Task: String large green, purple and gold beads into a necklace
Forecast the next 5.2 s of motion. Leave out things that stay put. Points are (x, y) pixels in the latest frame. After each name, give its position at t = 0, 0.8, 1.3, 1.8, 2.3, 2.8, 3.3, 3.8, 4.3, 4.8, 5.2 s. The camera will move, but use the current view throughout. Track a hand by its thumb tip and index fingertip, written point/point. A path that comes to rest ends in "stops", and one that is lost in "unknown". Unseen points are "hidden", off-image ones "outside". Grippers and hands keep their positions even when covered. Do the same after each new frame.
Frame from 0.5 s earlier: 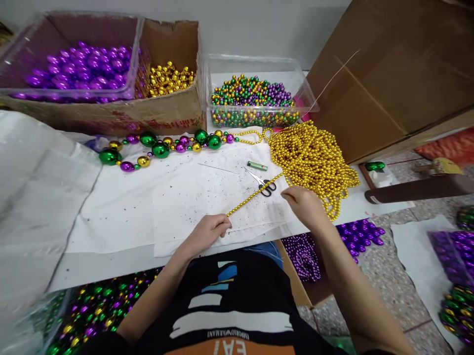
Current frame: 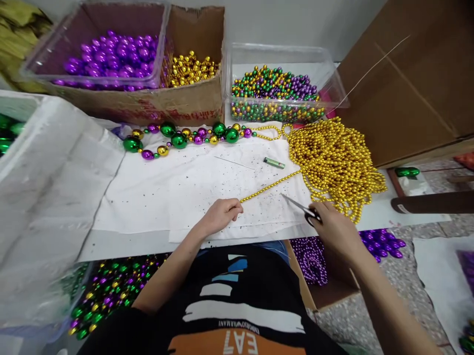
strand of small gold beads: (267, 187) (271, 191) (259, 193) (258, 192) (248, 196) (270, 187) (268, 187) (274, 183) (267, 188) (272, 187) (278, 182)
black-handled scissors: (304, 209) (301, 233) (298, 209) stops
left hand: (242, 209)/(241, 216) (241, 210)/(239, 218) (226, 198)/(228, 206) (236, 200)/(236, 208) (231, 185)/(235, 190) (239, 191)/(241, 194) (239, 196)/(240, 199) (243, 200)/(244, 202) (241, 192)/(243, 198) (235, 195)/(241, 200) (236, 192)/(242, 190)
right hand: (310, 214)/(307, 208) (311, 243)/(301, 233) (312, 213)/(303, 209) (259, 166)/(253, 170) (254, 180)/(257, 184) (238, 195)/(241, 201) (237, 199)/(239, 204) (245, 192)/(247, 198) (239, 206)/(230, 211) (245, 203)/(238, 208) (246, 185)/(245, 190)

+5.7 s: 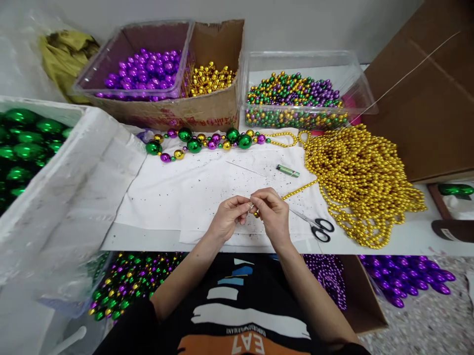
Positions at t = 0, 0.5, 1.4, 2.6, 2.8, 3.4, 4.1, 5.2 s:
strand of small gold beads: (291, 193) (286, 196) (275, 200) (279, 198) (277, 197) (286, 194) (262, 211) (261, 198)
left hand: (252, 204)/(250, 204) (247, 206)/(248, 209) (238, 212)/(239, 216) (240, 215)/(245, 220) (239, 211)/(241, 214) (249, 215)/(249, 220) (245, 217)/(245, 223) (208, 206)/(207, 208)
right hand: (253, 196)/(252, 201) (247, 200)/(246, 205) (244, 210)/(240, 213) (249, 214)/(243, 218) (249, 212)/(248, 215) (261, 200)/(262, 201) (268, 196)/(266, 202) (277, 205)/(271, 195)

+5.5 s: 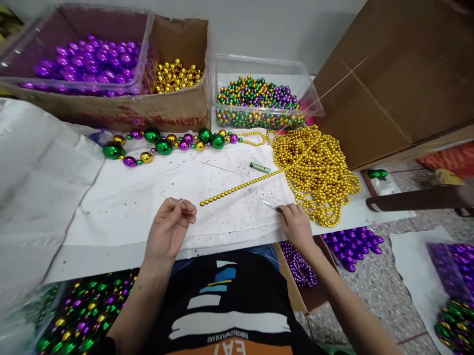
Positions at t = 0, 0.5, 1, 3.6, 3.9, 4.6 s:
strand of small gold beads: (238, 187) (238, 195) (264, 191) (237, 176) (258, 202) (222, 248)
black-handled scissors: (277, 208) (274, 194) stops
left hand: (181, 207)/(181, 210) (186, 206)/(186, 210) (196, 197)/(192, 191) (122, 209)/(117, 219) (175, 219)/(174, 222) (187, 250)/(184, 258)
right hand: (283, 213)/(278, 208) (269, 190)/(264, 188) (218, 210)/(217, 216) (324, 135)/(317, 139) (359, 173)/(356, 172) (248, 247)/(247, 249)

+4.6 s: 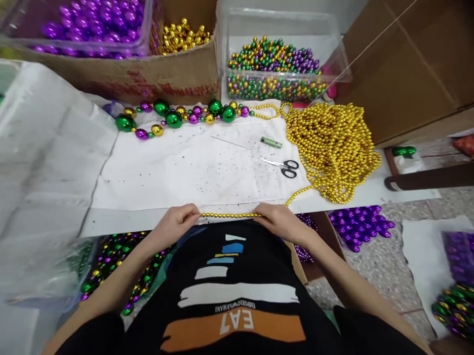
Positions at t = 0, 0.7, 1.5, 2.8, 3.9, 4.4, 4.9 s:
strand of small gold beads: (231, 215) (247, 217) (247, 218) (245, 214) (247, 216) (212, 217) (216, 177)
left hand: (199, 214)/(196, 221) (206, 220)/(204, 225) (198, 222)/(198, 226) (202, 218)/(197, 222) (216, 192)/(217, 187) (226, 200)/(223, 204) (179, 187)/(180, 193)
right hand: (256, 215)/(255, 218) (289, 215)/(290, 216) (284, 217)/(288, 218) (297, 213)/(293, 212) (287, 204)/(286, 208) (307, 179)/(308, 182) (347, 164)/(344, 167)

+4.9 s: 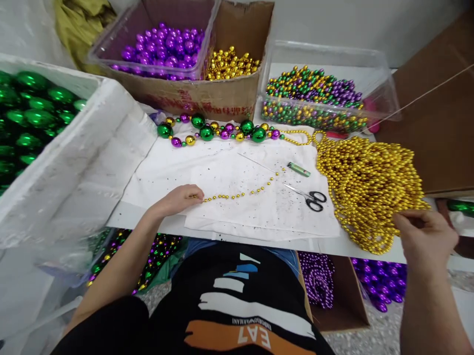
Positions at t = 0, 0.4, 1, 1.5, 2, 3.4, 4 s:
strand of small gold beads: (237, 195) (250, 195) (222, 202) (246, 200) (242, 201) (252, 201) (258, 199)
black-handled scissors: (309, 197) (309, 197) (309, 197) (309, 197) (305, 194) (340, 234) (320, 199)
left hand: (200, 199)/(199, 204) (243, 204)/(245, 207) (264, 206)/(259, 207) (272, 213)/(270, 219) (272, 209)/(266, 213) (271, 228)/(265, 232) (263, 215)/(257, 221)
right hand: (387, 211)/(382, 214) (335, 216)/(322, 209) (268, 208)/(260, 204) (279, 212)/(276, 216) (316, 199)/(307, 193) (331, 234)/(331, 229) (310, 204)/(308, 197)

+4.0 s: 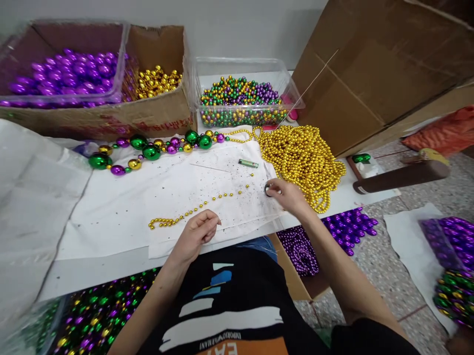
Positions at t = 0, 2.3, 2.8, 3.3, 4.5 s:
strand of small gold beads: (204, 204) (223, 180) (252, 173) stops
right hand: (264, 191)/(262, 185) (220, 203)/(226, 211) (192, 222)/(188, 226) (197, 207)/(185, 199) (227, 169)/(230, 177)

